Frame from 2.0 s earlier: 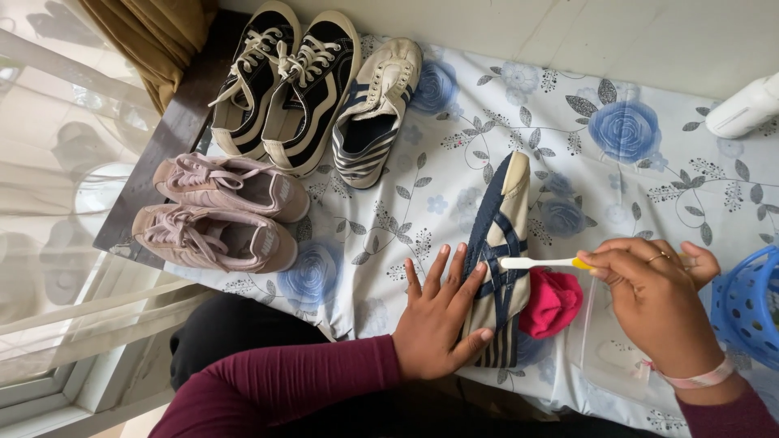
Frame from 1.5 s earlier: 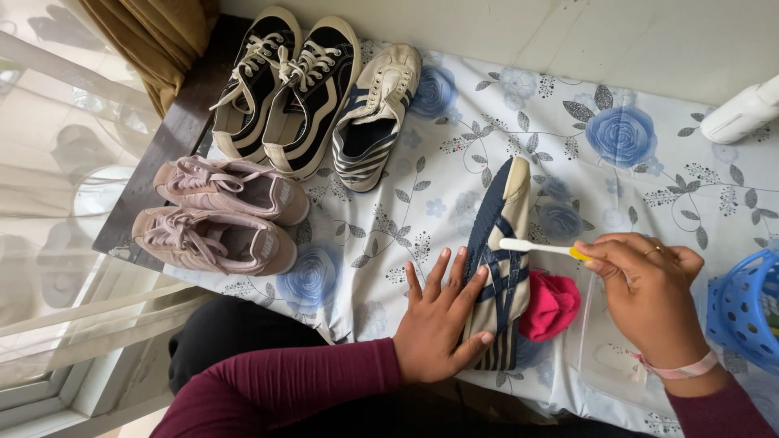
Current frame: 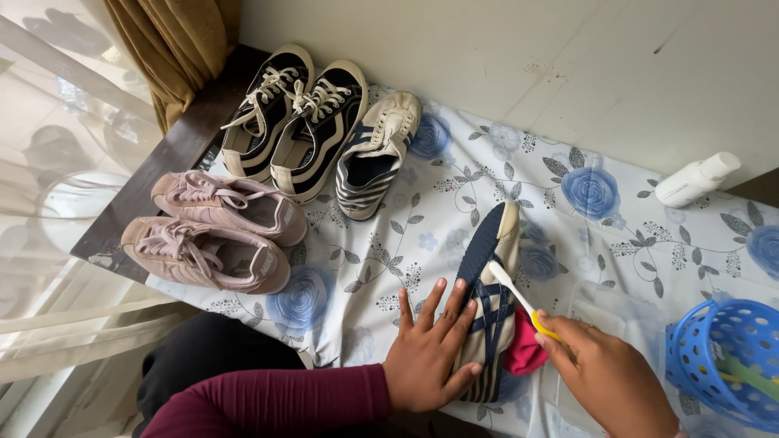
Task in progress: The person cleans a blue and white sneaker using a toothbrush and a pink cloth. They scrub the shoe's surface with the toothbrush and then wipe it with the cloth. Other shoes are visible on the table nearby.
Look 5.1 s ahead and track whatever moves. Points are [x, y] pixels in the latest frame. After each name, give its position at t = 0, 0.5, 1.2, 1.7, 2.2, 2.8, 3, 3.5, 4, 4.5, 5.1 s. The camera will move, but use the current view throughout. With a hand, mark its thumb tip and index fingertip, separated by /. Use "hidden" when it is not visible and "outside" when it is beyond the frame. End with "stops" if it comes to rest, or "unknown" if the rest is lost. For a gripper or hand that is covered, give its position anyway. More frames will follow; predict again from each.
white and yellow toothbrush: [544, 326] [550, 315] [548, 306] [541, 305] [543, 311] [552, 318] [551, 327] [554, 331] [559, 330] [559, 337] [561, 338]
right hand: [547, 345]/[540, 316] [549, 336]/[548, 305] [551, 328]/[546, 302] [545, 323]/[539, 300] [543, 329]/[541, 306] [552, 339]/[550, 313] [553, 351]/[549, 321] [559, 354]/[552, 326] [564, 352]/[558, 322] [565, 363]/[555, 333] [566, 361]/[558, 329]

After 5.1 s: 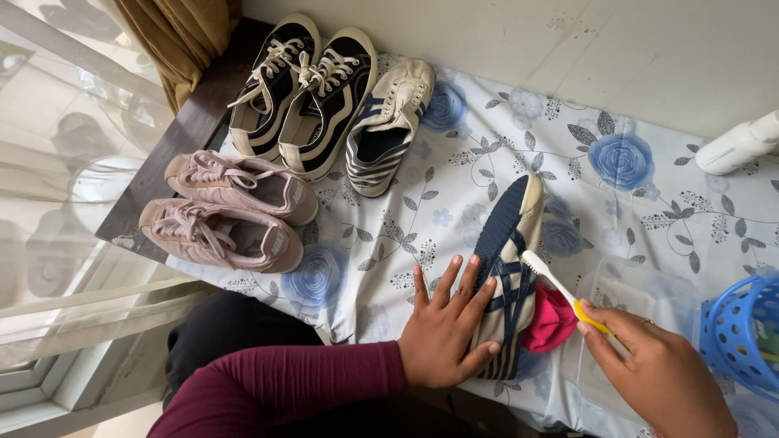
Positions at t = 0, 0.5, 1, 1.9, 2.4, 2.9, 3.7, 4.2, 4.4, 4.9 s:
white and yellow toothbrush: [584, 316] [563, 310] [556, 302] [556, 303] [566, 318] [568, 320] [573, 327] [571, 329] [561, 315] [577, 326]
right hand: [589, 340]/[581, 308] [567, 337]/[562, 305] [560, 323]/[555, 297] [559, 325]/[555, 300] [571, 343]/[562, 311] [574, 344]/[561, 311] [586, 353]/[572, 327] [582, 355]/[569, 328] [567, 339]/[557, 303] [585, 351]/[570, 321]

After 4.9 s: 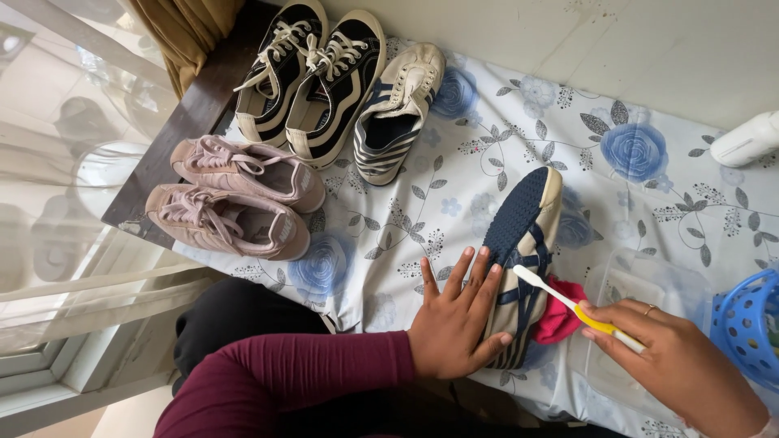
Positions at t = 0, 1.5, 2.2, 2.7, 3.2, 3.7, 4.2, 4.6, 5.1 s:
white and yellow toothbrush: [587, 316] [573, 330] [577, 329] [600, 319] [593, 343] [598, 328] [601, 312] [599, 310] [585, 290]
right hand: [595, 341]/[579, 311] [584, 351]/[562, 328] [590, 351]/[568, 328] [609, 344]/[588, 314] [603, 359]/[581, 339] [608, 345]/[584, 326] [608, 337]/[586, 301] [603, 335]/[586, 299] [590, 310]/[582, 283]

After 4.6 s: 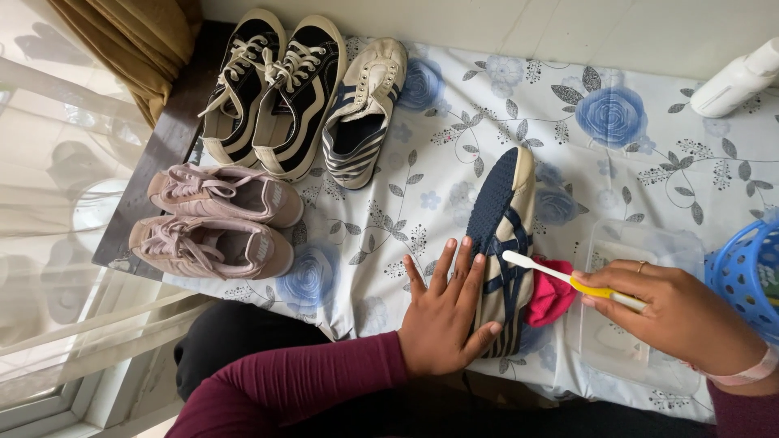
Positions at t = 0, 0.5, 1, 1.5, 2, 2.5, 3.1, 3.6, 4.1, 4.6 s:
white and yellow toothbrush: [584, 286] [566, 267] [663, 314] [625, 337] [615, 329] [599, 316] stops
pink cloth: [550, 292] [550, 292] [550, 292] [550, 292] [545, 292] [564, 298] [558, 305] [515, 257] [512, 254] [513, 267]
left hand: [498, 324]/[482, 255] [501, 326]/[488, 259] [504, 327]/[498, 262] [506, 327]/[503, 265] [506, 327]/[495, 262] [497, 323]/[485, 263] [497, 324]/[486, 262] [497, 326]/[491, 302] [495, 323]/[483, 288] [496, 326]/[495, 267]
right hand: [592, 311]/[571, 277] [575, 288]/[563, 261] [671, 338]/[668, 301] [609, 358]/[632, 344] [543, 300]/[553, 297] [597, 286]/[597, 296] [568, 280]/[576, 284] [540, 262]/[546, 218] [533, 262]/[505, 233] [540, 299]/[500, 271]

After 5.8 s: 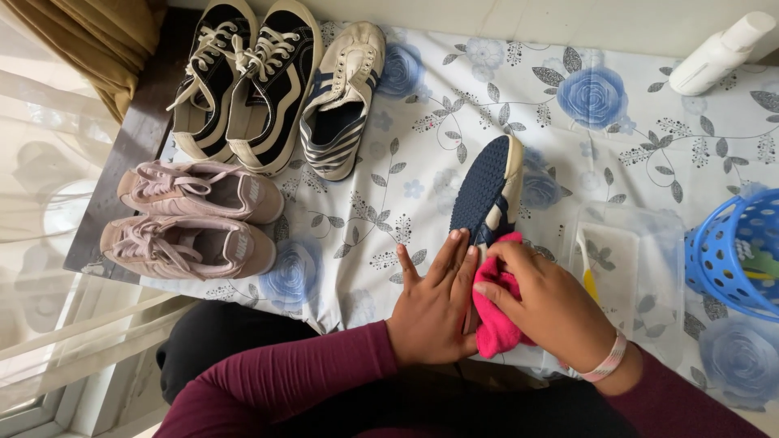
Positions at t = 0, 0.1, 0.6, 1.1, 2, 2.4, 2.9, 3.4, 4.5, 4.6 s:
white and yellow toothbrush: [589, 285] [589, 285] [589, 285] [589, 285] [589, 285] [589, 285] [589, 285] [589, 285] [754, 312] [746, 326]
pink cloth: [500, 298] [500, 297] [509, 305] [525, 309] [515, 273] [529, 285] [545, 294] stops
left hand: [501, 336]/[475, 248] [501, 335]/[474, 249] [500, 338]/[472, 247] [501, 341]/[469, 245] [502, 337]/[476, 249] [492, 333]/[453, 246] [495, 348]/[454, 256] [486, 303]/[446, 277] [600, 375]/[606, 307] [600, 375]/[605, 307]
right hand: [482, 287]/[490, 261] [484, 285]/[492, 258] [503, 302]/[481, 285] [525, 270]/[518, 281] [496, 311]/[497, 329] [538, 306]/[532, 308] [506, 327]/[485, 287] [572, 308]/[555, 275] [677, 338]/[665, 292] [666, 349]/[647, 300]

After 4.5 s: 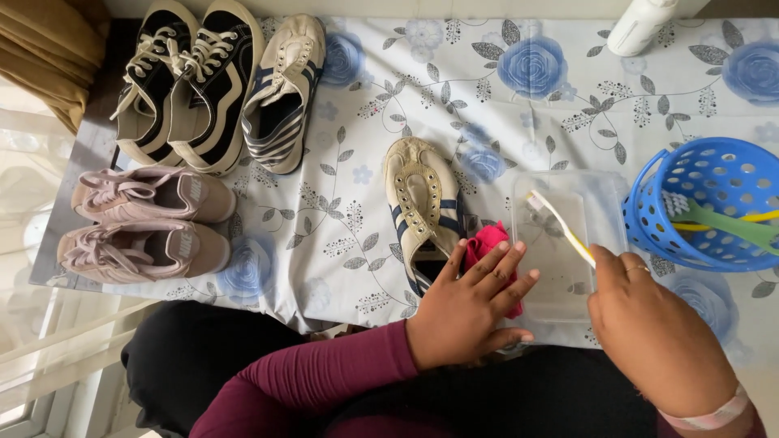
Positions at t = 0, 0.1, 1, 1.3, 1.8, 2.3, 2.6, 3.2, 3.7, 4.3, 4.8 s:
laceless white and blue sneaker: [426, 225] [426, 225] [426, 225] [426, 225] [426, 225] [422, 215] [390, 206] [426, 223] [433, 218] [427, 224] [413, 223]
white and yellow toothbrush: [584, 251] [568, 263] [594, 259] [552, 290] [538, 293] [521, 285] [515, 289] [525, 283] [425, 279] [440, 269] [430, 263]
left hand: [532, 338]/[536, 271] [532, 337]/[535, 271] [531, 325]/[536, 273] [528, 324]/[533, 274] [495, 313]/[480, 254] [439, 306]/[431, 306] [379, 288]/[356, 298] [457, 367]/[446, 327] [467, 342]/[457, 320] [438, 288]/[424, 252] [381, 284]/[408, 273]
right hand: [608, 295]/[595, 252] [598, 307]/[578, 260] [606, 329]/[571, 263] [582, 341]/[538, 275] [590, 328]/[547, 264] [598, 296]/[567, 251] [589, 292]/[560, 249] [618, 289]/[594, 239] [544, 299]/[536, 256] [532, 296]/[514, 258] [524, 287]/[514, 250]

